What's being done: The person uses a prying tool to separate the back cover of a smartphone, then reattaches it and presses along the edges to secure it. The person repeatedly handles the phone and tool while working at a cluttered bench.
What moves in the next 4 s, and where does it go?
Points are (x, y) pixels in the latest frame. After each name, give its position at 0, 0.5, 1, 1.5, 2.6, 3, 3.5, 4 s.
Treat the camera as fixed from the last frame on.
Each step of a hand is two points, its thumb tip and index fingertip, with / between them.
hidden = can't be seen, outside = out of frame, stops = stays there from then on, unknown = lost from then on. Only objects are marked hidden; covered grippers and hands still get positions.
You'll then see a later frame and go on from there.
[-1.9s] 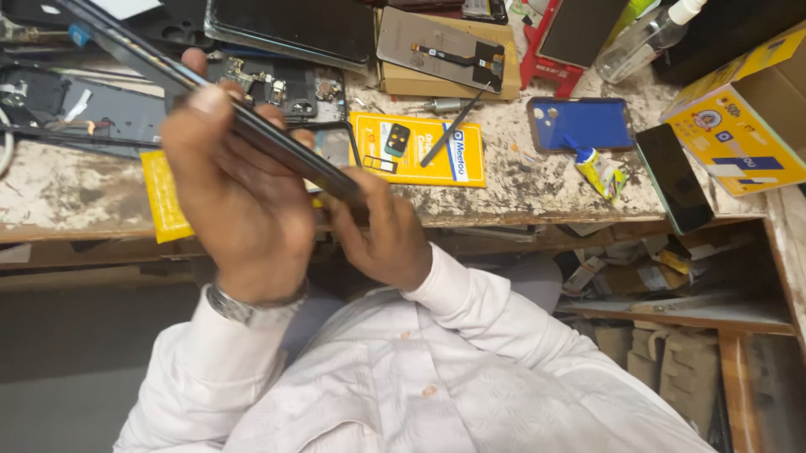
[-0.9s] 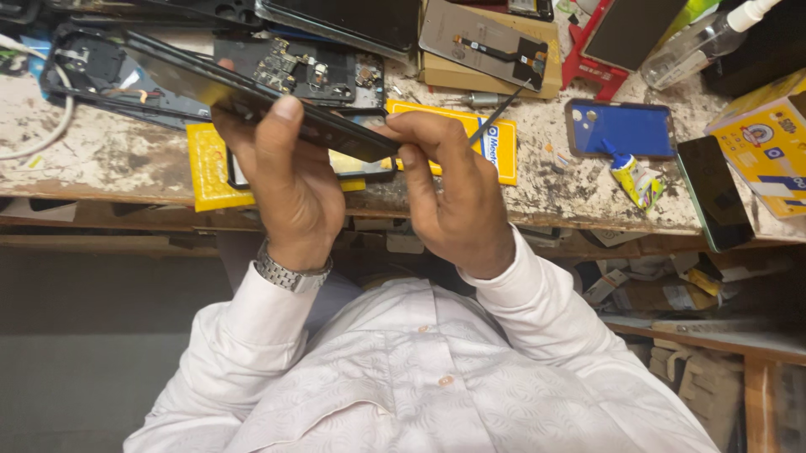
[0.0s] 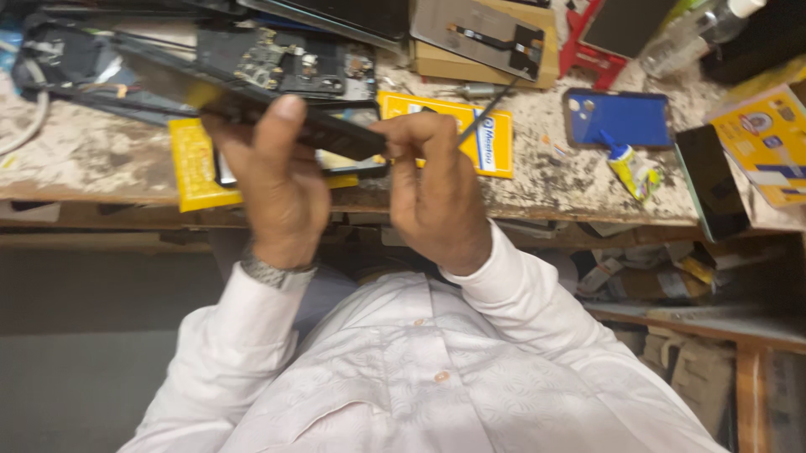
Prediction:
dark green smartphone with back cover: (252, 101) (148, 162) (261, 128) (246, 127) (279, 143) (300, 158) (312, 234) (333, 256)
left hand: (283, 108)/(211, 63) (85, 178)/(17, 128) (312, 154)/(231, 85) (312, 152)/(232, 94) (376, 187)/(279, 108) (354, 194)/(292, 100) (268, 267)/(364, 200) (288, 289)/(397, 202)
right hand: (388, 143)/(398, 126) (476, 134)/(475, 123) (359, 151)/(337, 118) (344, 174)/(294, 115) (285, 100)/(232, 64) (283, 95)/(248, 74) (319, 172)/(297, 117) (341, 206)/(327, 148)

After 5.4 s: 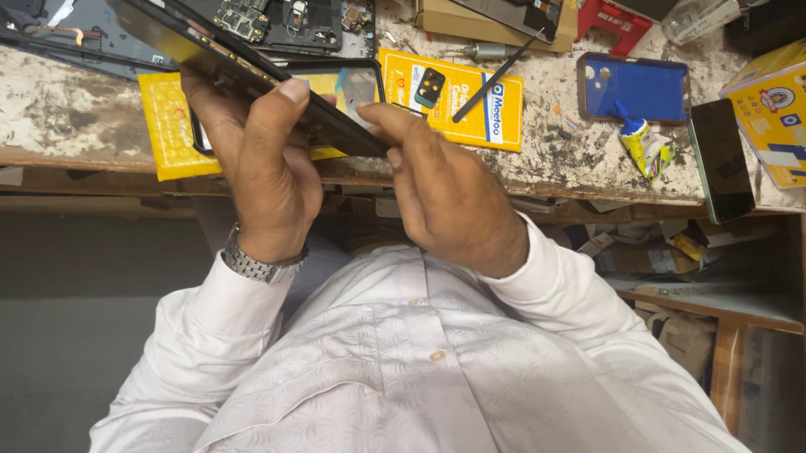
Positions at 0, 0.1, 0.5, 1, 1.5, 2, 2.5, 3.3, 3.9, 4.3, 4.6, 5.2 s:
dark green smartphone with back cover: (252, 73) (251, 73) (242, 79) (267, 49) (362, 52) outside (269, 42) (289, 57) (274, 54) (293, 57) (311, 76) (288, 52)
left hand: (290, 96)/(212, 33) (289, 97)/(208, 38) (290, 99)/(207, 42) (347, 103)/outside (356, 106)/outside (345, 50)/outside (254, 15)/outside (309, 51)/outside (297, 51)/outside (329, 75)/(226, 5) (355, 82)/(259, 13) (298, 36)/outside
right hand: (396, 155)/(375, 110) (395, 151)/(381, 111) (391, 162)/(387, 130) (441, 104)/(427, 57) (454, 56)/outside (503, 53)/(499, 8) (416, 118)/(400, 91) (376, 73)/(363, 36) (338, 41)/outside (319, 18)/outside outside outside

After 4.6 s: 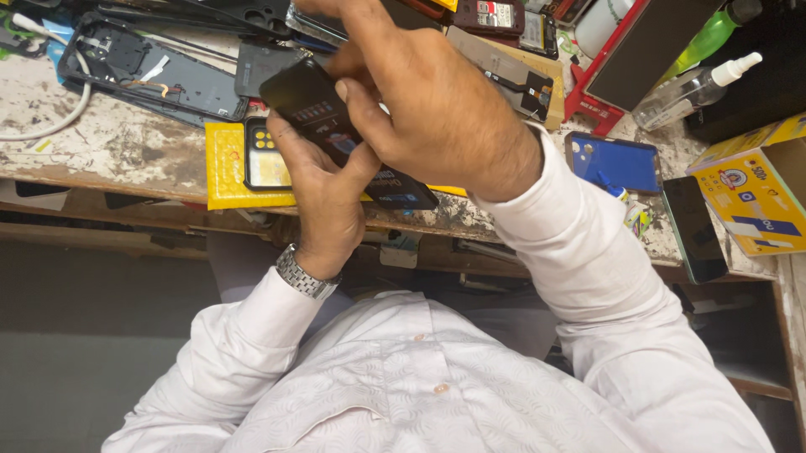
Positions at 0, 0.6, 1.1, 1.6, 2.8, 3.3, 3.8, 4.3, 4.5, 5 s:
dark green smartphone with back cover: (346, 136) (325, 116) (313, 115) (303, 120) (302, 153) (270, 150) (256, 156) (281, 157) (288, 154) (290, 150)
left hand: (377, 141)/(304, 85) (338, 105)/(283, 59) (298, 99)/(277, 64) (294, 114)/(276, 60) (243, 111)/(309, 95) (192, 112)/(278, 86) (169, 118)/(282, 81) (193, 115)/(295, 76) (195, 112)/(297, 74) (201, 100)/(294, 86)
right hand: (354, 84)/(316, 1) (371, 72)/(368, 51) (422, 174)/(410, 147) (425, 172)/(419, 149) (453, 172)/(462, 161) (475, 166)/(478, 163) (463, 153)/(466, 137) (451, 155)/(444, 132) (448, 156)/(445, 133) (447, 150)/(445, 133)

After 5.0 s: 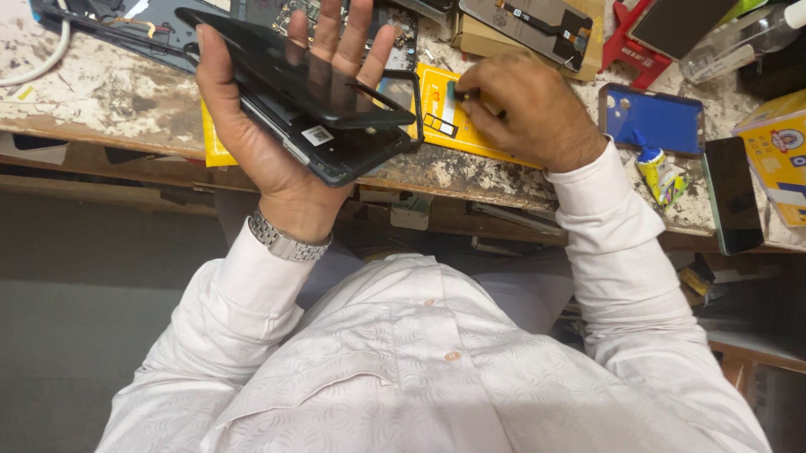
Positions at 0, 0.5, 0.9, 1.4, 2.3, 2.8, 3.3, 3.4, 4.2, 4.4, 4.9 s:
dark green smartphone with back cover: (292, 101) (281, 94) (286, 93) (300, 94) (321, 99) (314, 104) (307, 107) (309, 107) (299, 101) (290, 98) (276, 100)
small camera lens cover: (458, 98) (477, 116) (402, 108) (400, 112) (396, 123) (393, 125) (388, 131) (388, 132) (398, 130) (401, 130) (388, 133)
left hand: (189, 38)/(295, 23) (202, 52)/(267, 20) (249, 57)/(251, 14) (286, 59)/(265, 12) (288, 56)/(340, 38) (271, 55)/(328, 40) (247, 50)/(295, 37) (246, 51)/(297, 39) (223, 91)/(302, 40) (204, 105)/(297, 42) (184, 89)/(280, 52)
right hand: (469, 106)/(469, 86) (490, 132)/(489, 115) (420, 132)/(420, 114) (418, 113)/(407, 97) (432, 141)/(411, 121) (434, 151)/(405, 126) (410, 173)/(405, 142) (411, 175)/(406, 146) (406, 206)/(414, 145) (389, 206)/(412, 152) (367, 229)/(407, 145)

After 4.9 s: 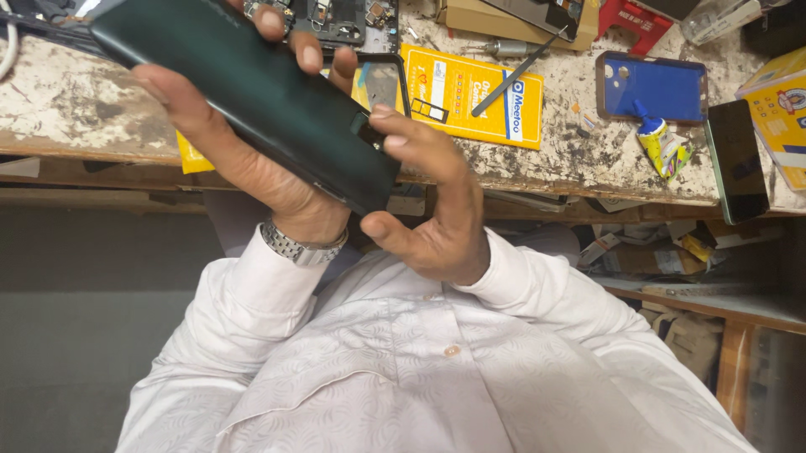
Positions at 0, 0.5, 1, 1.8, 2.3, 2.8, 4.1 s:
dark green smartphone with back cover: (249, 98) (256, 90) (295, 77) (298, 82) (328, 104) (324, 111) (454, 104)
small camera lens cover: (369, 131) (384, 117) (399, 104) (408, 117) hidden hidden hidden
left hand: (149, 91)/(251, 44) (168, 81)/(247, 38) (208, 43)/outside (215, 53)/(246, 9) (273, 94)/(268, 32) (236, 80)/(263, 66) (390, 116)/(382, 68)
right hand: (356, 231)/(393, 140) (355, 196)/(358, 145) (406, 160)/(383, 142) (453, 109)/(432, 134) (417, 110)/(400, 94) (402, 122)/(401, 101) (573, 38)/(532, 33)

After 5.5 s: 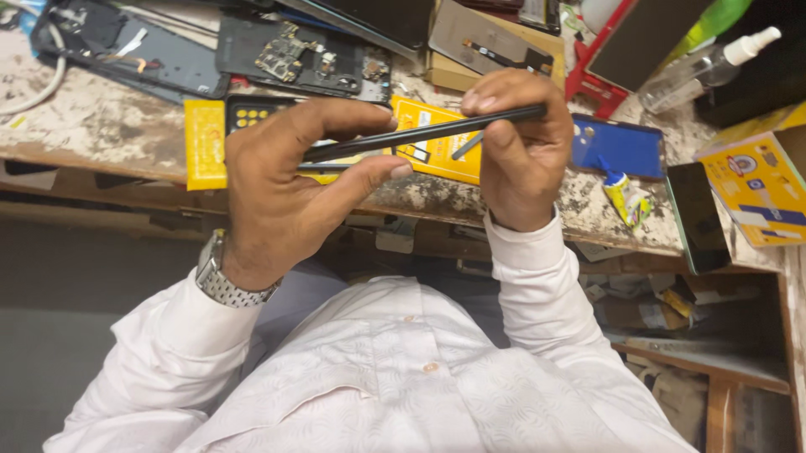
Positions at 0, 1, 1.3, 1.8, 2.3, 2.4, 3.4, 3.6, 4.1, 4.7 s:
dark green smartphone with back cover: (426, 132) (351, 163) (375, 166) (366, 184) (363, 187) (365, 186) (390, 191) (396, 190) stops
thin black prying tool: (470, 145) (470, 145) (470, 145) (470, 145) (470, 145) (470, 145) (553, 157) (567, 159) (467, 202) (421, 228)
left hand: (396, 157)/(378, 119) (317, 140)/(295, 67) (330, 166)/(307, 119) (346, 194)/(334, 169) (352, 200)/(342, 177) (351, 197)/(342, 173) (358, 185)/(350, 163) (366, 186)/(358, 164) (373, 188)/(364, 166) (371, 192)/(363, 168)
right hand: (489, 128)/(492, 112) (402, 247)/(415, 219) (427, 177)/(449, 141) (409, 196)/(423, 177) (381, 197)/(386, 183) (381, 196)/(389, 182) (544, 92)/(556, 88) (523, 137)/(570, 134) (415, 195)/(467, 185) (392, 217)/(430, 225)

